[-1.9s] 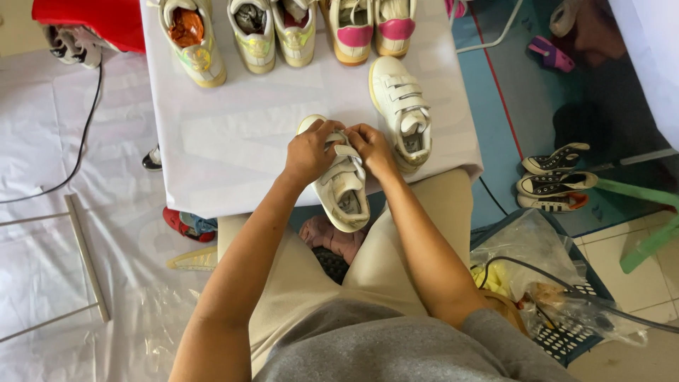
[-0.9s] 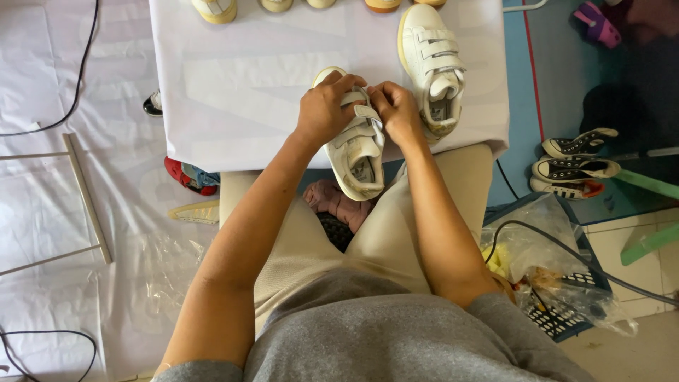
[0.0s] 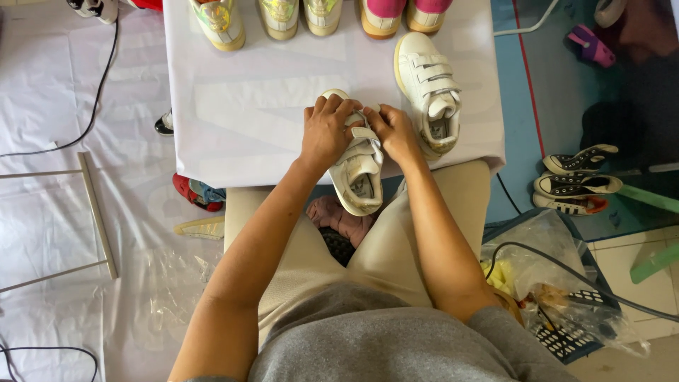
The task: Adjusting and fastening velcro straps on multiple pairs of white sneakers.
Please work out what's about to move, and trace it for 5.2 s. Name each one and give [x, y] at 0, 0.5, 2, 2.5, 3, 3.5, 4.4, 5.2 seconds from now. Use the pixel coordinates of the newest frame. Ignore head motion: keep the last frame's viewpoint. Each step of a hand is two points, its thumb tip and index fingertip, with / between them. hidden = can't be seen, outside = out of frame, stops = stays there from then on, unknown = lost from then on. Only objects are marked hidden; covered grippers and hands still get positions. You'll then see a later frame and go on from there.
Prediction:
left hand: [366, 122]/[358, 108] [366, 122]/[359, 108] [365, 123]/[359, 109] [366, 122]/[359, 109] [365, 123]/[360, 107] [353, 116]/[355, 105] [346, 117]/[342, 116] [339, 140]/[324, 135]
right hand: [367, 111]/[369, 126] [368, 112]/[370, 128] [367, 113]/[372, 129] [369, 109]/[372, 124] [375, 101]/[373, 115] [377, 96]/[372, 110] [356, 131]/[361, 118] [345, 134]/[339, 125]

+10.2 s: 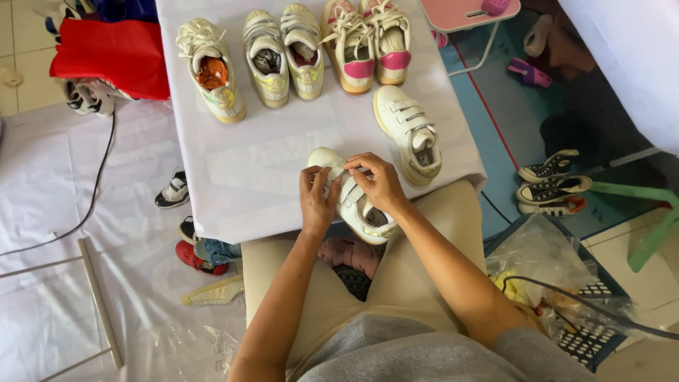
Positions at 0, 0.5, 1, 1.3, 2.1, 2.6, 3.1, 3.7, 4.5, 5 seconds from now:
white velcro sneaker: [350, 194] [348, 194] [349, 195] [351, 195] [350, 189] [348, 178] stops
left hand: [340, 178]/[331, 169] [338, 178]/[330, 170] [338, 179]/[330, 171] [339, 180]/[331, 170] [337, 174]/[332, 161] [325, 188]/[321, 174] [340, 193]/[334, 182] [341, 193]/[332, 186] [342, 194]/[335, 186] [341, 191]/[335, 192]
right hand: [353, 171]/[346, 168] [350, 172]/[343, 170] [352, 172]/[345, 169] [353, 173]/[346, 170] [351, 177]/[346, 168] [362, 182]/[352, 162] [358, 186]/[348, 168] [360, 174]/[347, 167] [354, 188]/[345, 162] [354, 187]/[350, 158]

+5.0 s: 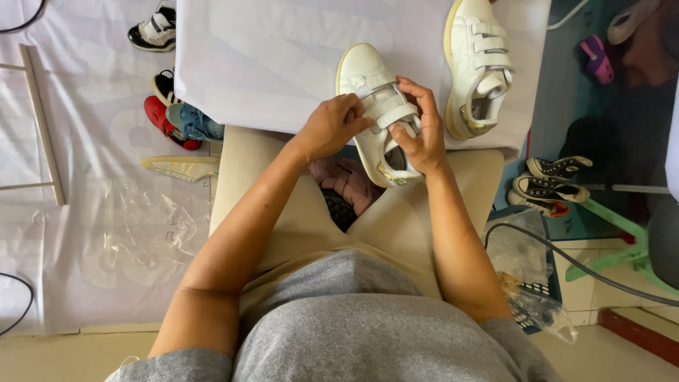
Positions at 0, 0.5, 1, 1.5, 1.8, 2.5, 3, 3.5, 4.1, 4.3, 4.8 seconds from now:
left hand: [366, 124]/[358, 122] [362, 53]/[371, 65] [401, 70]/[402, 58] [388, 50]/[393, 44] [373, 56]/[378, 53] [384, 100]/[379, 85] [402, 95]/[392, 79] [400, 94]/[394, 76] [404, 89]/[402, 85] [401, 93]/[401, 71] [399, 97]/[396, 82]
right hand: [389, 127]/[398, 88] [389, 121]/[398, 84] [390, 119]/[402, 80] [388, 120]/[398, 85] [388, 121]/[398, 85] [397, 97]/[401, 86] [416, 86]/[408, 87] [416, 89]/[409, 89] [420, 90]/[409, 91] [416, 91]/[408, 88] [413, 89]/[405, 89]

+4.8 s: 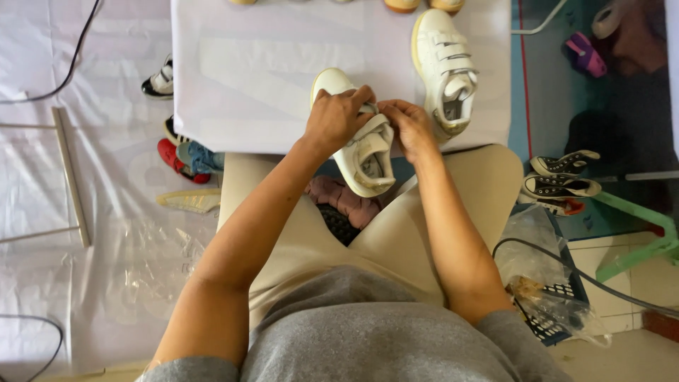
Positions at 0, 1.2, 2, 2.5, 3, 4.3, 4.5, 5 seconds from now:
left hand: [372, 115]/[368, 102] [365, 123]/[367, 103] [366, 120]/[367, 103] [367, 122]/[368, 102] [371, 120]/[366, 103] [347, 110]/[358, 104] [349, 116]/[359, 105] [352, 117]/[358, 110]
right hand: [384, 106]/[378, 107] [392, 100]/[388, 109] [385, 99]/[384, 114] [389, 95]/[389, 107] [387, 99]/[390, 106] [371, 121]/[361, 118] stops

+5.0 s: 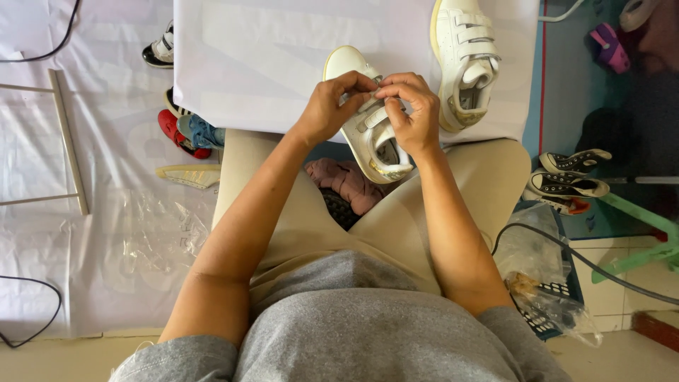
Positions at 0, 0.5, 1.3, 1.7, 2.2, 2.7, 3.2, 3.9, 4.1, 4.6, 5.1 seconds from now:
left hand: [368, 99]/[374, 91] [364, 110]/[371, 102] [366, 112]/[371, 106] [364, 111]/[372, 106] [356, 116]/[364, 93] [359, 123]/[356, 85] [359, 124]/[354, 87] stops
right hand: [389, 100]/[377, 98] [391, 96]/[379, 97] [392, 96]/[380, 96] [393, 96]/[381, 96] [397, 90]/[389, 69] [360, 101]/[367, 77] [365, 94]/[367, 71] [368, 90]/[375, 77] [380, 84]/[388, 81] [379, 98]/[389, 65] [399, 82]/[391, 68]

